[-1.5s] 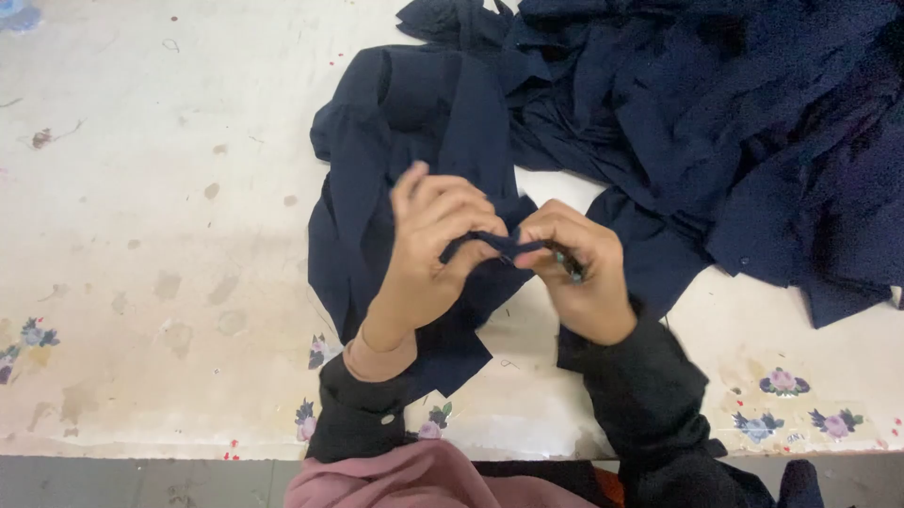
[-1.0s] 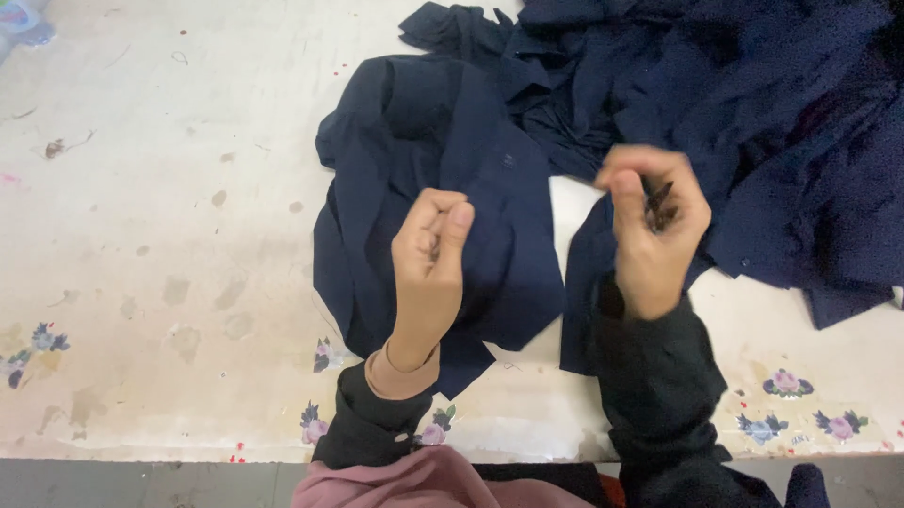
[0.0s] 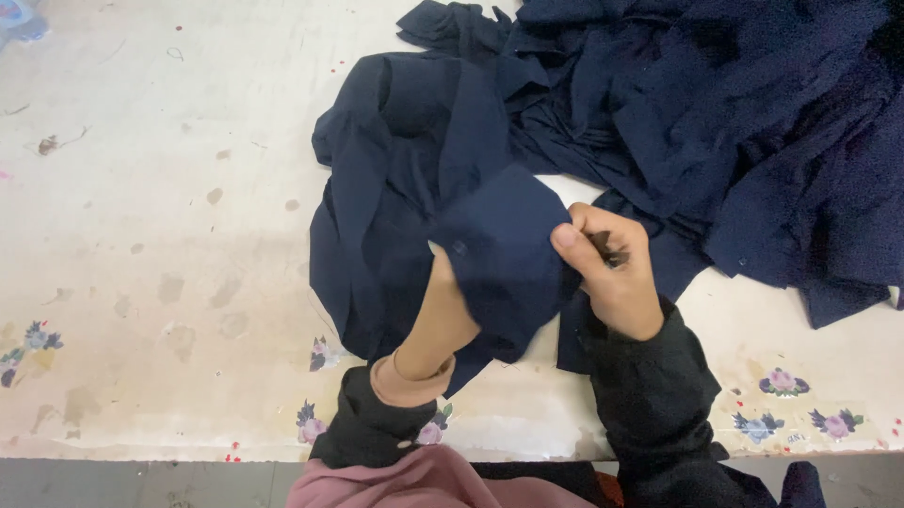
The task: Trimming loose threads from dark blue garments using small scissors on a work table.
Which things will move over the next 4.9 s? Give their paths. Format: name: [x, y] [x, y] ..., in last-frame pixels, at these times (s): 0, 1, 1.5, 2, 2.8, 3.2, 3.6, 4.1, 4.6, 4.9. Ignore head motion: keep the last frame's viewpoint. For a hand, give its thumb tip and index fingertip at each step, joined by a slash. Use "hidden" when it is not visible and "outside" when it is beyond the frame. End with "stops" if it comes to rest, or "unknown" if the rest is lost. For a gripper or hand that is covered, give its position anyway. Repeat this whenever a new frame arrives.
navy blue shirt: [431, 205] [410, 196] [388, 213] [391, 213] [403, 177] [408, 190] [432, 214] [436, 213] [413, 186] [407, 184]
small thread scissors: [607, 248] [638, 232] [485, 419] [421, 477] [812, 182] [749, 186] [622, 260] [550, 267] [563, 231] [626, 236]
left hand: [511, 279]/[496, 205] [391, 238]/[424, 265] [404, 174]/[368, 129] [430, 215]/[411, 179] [427, 226]/[405, 193] [404, 321]/[386, 334] [465, 270]/[442, 247] [439, 249]/[440, 207] [496, 246]/[486, 216] [468, 232]/[472, 254]
right hand: [566, 222]/[575, 262] [572, 205]/[585, 218] [448, 360]/[426, 359] [394, 429]/[365, 438] [773, 137]/[805, 157] [714, 145]/[717, 134] [552, 252]/[555, 198] [527, 266]/[503, 282] [508, 222]/[516, 223] [554, 219]/[561, 207]

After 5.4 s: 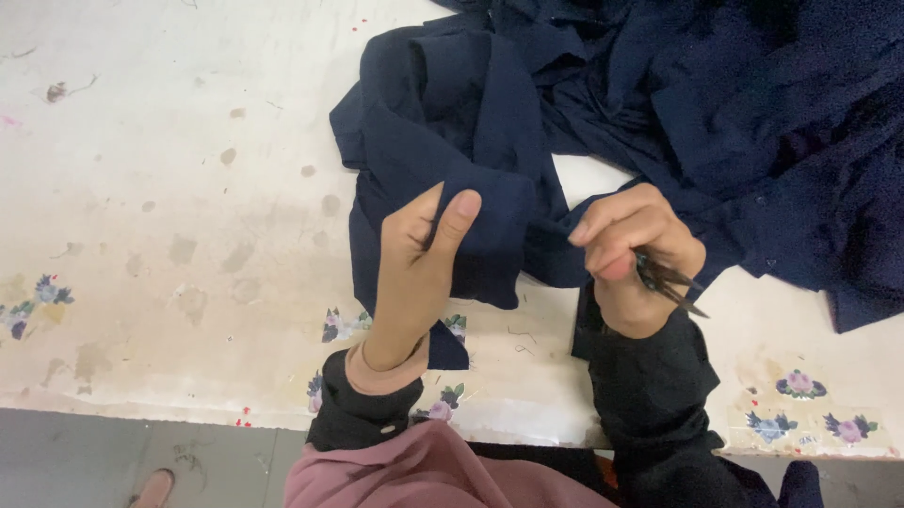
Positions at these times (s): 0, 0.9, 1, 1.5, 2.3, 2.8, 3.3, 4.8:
navy blue shirt: [445, 162] [463, 163] [463, 163] [448, 154] [441, 161] [432, 163] [451, 167] [454, 171]
small thread scissors: [664, 279] [626, 246] [602, 268] [584, 284] [664, 216] [705, 162] [635, 260] [722, 169]
left hand: [475, 217]/[489, 248] [483, 203]/[478, 257] [490, 205]/[482, 262] [446, 182]/[441, 235] [509, 222]/[502, 187] [486, 239]/[469, 190] [546, 247]/[552, 201] [519, 236]/[482, 263]
right hand: [593, 242]/[579, 268] [550, 233]/[557, 230] [541, 219]/[538, 230] [503, 296]/[525, 252] [612, 210]/[611, 234] [656, 128]/[654, 126] [604, 203]/[590, 209] [658, 129]/[697, 84]

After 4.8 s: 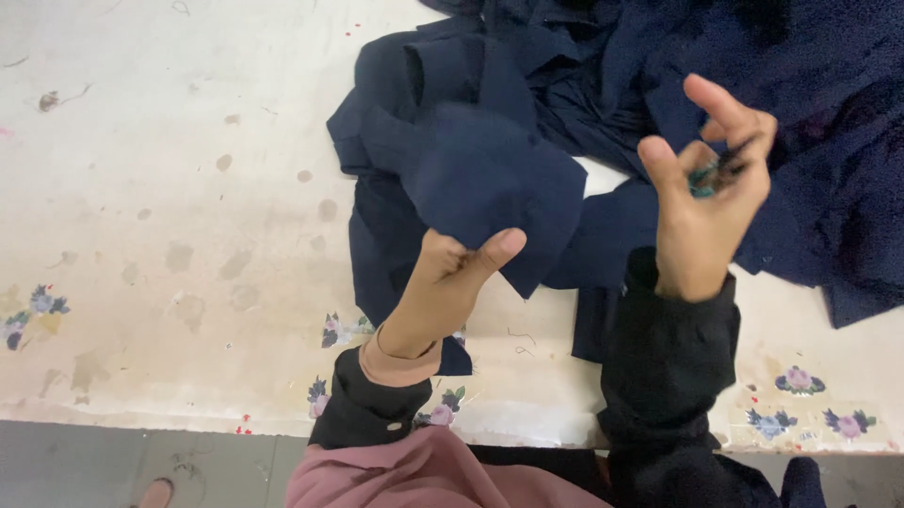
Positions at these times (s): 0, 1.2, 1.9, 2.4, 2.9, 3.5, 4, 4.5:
small thread scissors: [718, 171] [630, 224] [642, 223] [585, 248] [571, 239] [584, 275] [608, 277] [643, 218]
left hand: [518, 240]/[481, 267] [510, 241]/[496, 212] [435, 223]/[406, 177] [411, 218]/[374, 174] [422, 218]/[401, 170] [487, 244]/[472, 189] [487, 247]/[469, 181] [557, 249]/[550, 197]
right hand: [654, 133]/[691, 88] [553, 202]/[561, 207] [628, 253]/[642, 163] [566, 262]/[581, 231] [546, 247]/[554, 232] [545, 230]/[574, 262] [578, 231]/[560, 209] [578, 192]/[577, 212]

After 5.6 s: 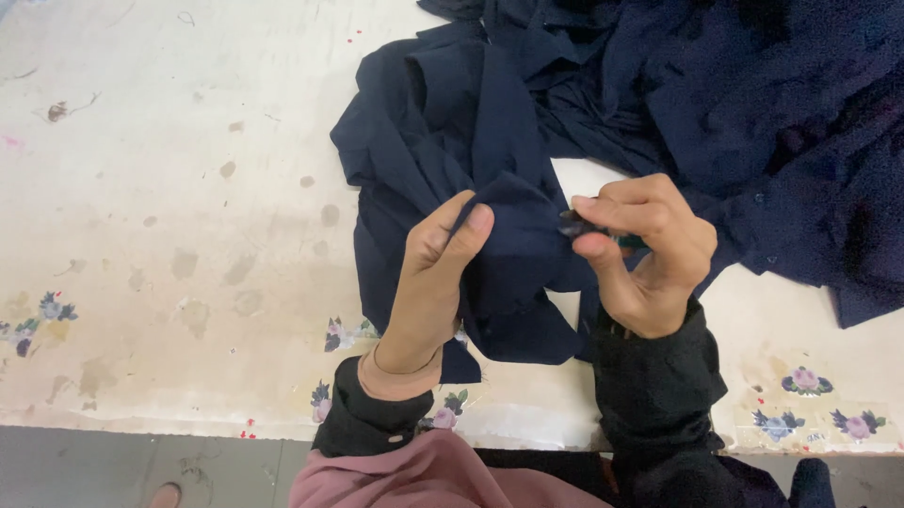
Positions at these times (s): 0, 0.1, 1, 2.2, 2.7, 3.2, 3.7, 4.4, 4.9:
small thread scissors: [590, 230] [584, 226] [645, 236] [622, 234] [743, 235] [645, 215] [607, 225] [538, 268] [643, 222]
left hand: [479, 205]/[504, 209] [480, 210]/[503, 214] [418, 197]/[408, 179] [531, 238]/[538, 251] [503, 240]/[506, 254] [455, 198]/[455, 228] [431, 163]/[406, 152] [484, 182]/[469, 226] [472, 185]/[464, 228]
right hand: [570, 234]/[576, 199] [566, 227]/[571, 199] [595, 243]/[592, 267] [548, 231]/[550, 236] [700, 203]/[672, 230] [602, 182]/[589, 174] [539, 222]/[539, 242] [487, 259]/[521, 195] [573, 180]/[576, 164]

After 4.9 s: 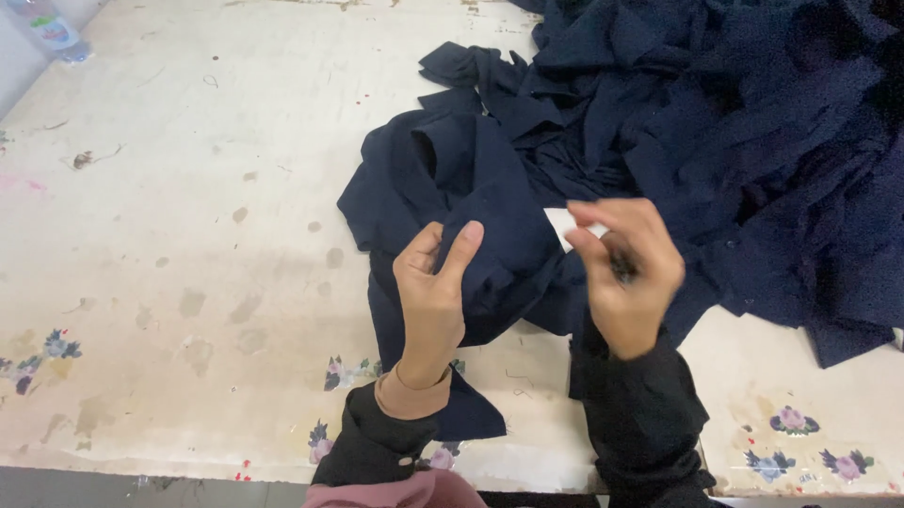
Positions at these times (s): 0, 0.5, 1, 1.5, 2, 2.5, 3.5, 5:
small thread scissors: [621, 262] [551, 304] [617, 273] [596, 269] [693, 208] [659, 214] [624, 207] [577, 280]
left hand: [473, 230]/[466, 267] [498, 250]/[473, 292] [486, 236]/[473, 276] [522, 257]/[520, 255] [501, 265]/[469, 247] [481, 268]/[464, 232] [433, 224]/[430, 230] [512, 259]/[502, 253]
right hand: [560, 227]/[563, 213] [510, 245]/[510, 251] [589, 244]/[572, 265] [540, 240]/[552, 227] [658, 180]/[647, 193] [650, 188]/[637, 227] [582, 189]/[588, 173] [516, 265]/[519, 261]

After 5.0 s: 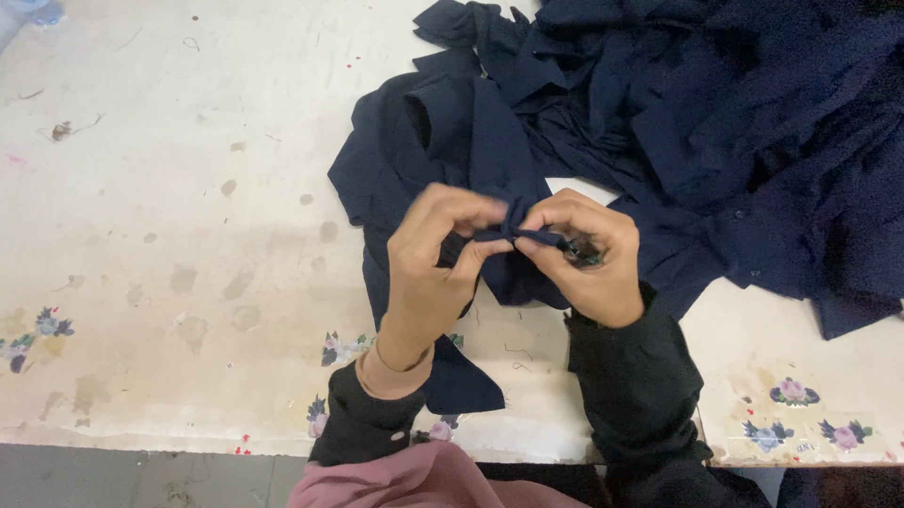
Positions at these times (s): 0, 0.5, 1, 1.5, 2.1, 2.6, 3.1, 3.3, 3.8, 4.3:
navy blue shirt: [445, 198] [448, 197] [451, 202] [445, 198] [440, 205] [449, 204] [420, 192] [415, 196] [416, 201] [434, 222]
small thread scissors: [581, 253] [597, 267] [585, 247] [558, 267] [609, 263] [654, 224] [758, 186] [699, 177] [698, 231] [698, 264]
left hand: [511, 231]/[500, 225] [521, 242]/[511, 239] [528, 275]/[524, 268] [502, 223]/[489, 230] [467, 204]/[452, 238] [458, 204]/[466, 242] [100, 235]/[35, 280] [292, 276]/[220, 246] [283, 311]/[280, 315] [380, 322]/[379, 314]
right hand: [515, 238]/[519, 233] [528, 246]/[518, 239] [521, 270]/[528, 262] [509, 231]/[505, 220] [532, 252]/[551, 202] [617, 196]/[609, 238] [699, 149]/[725, 124] [685, 151]/[669, 135] [583, 256]/[595, 214] [658, 249]/[673, 246]

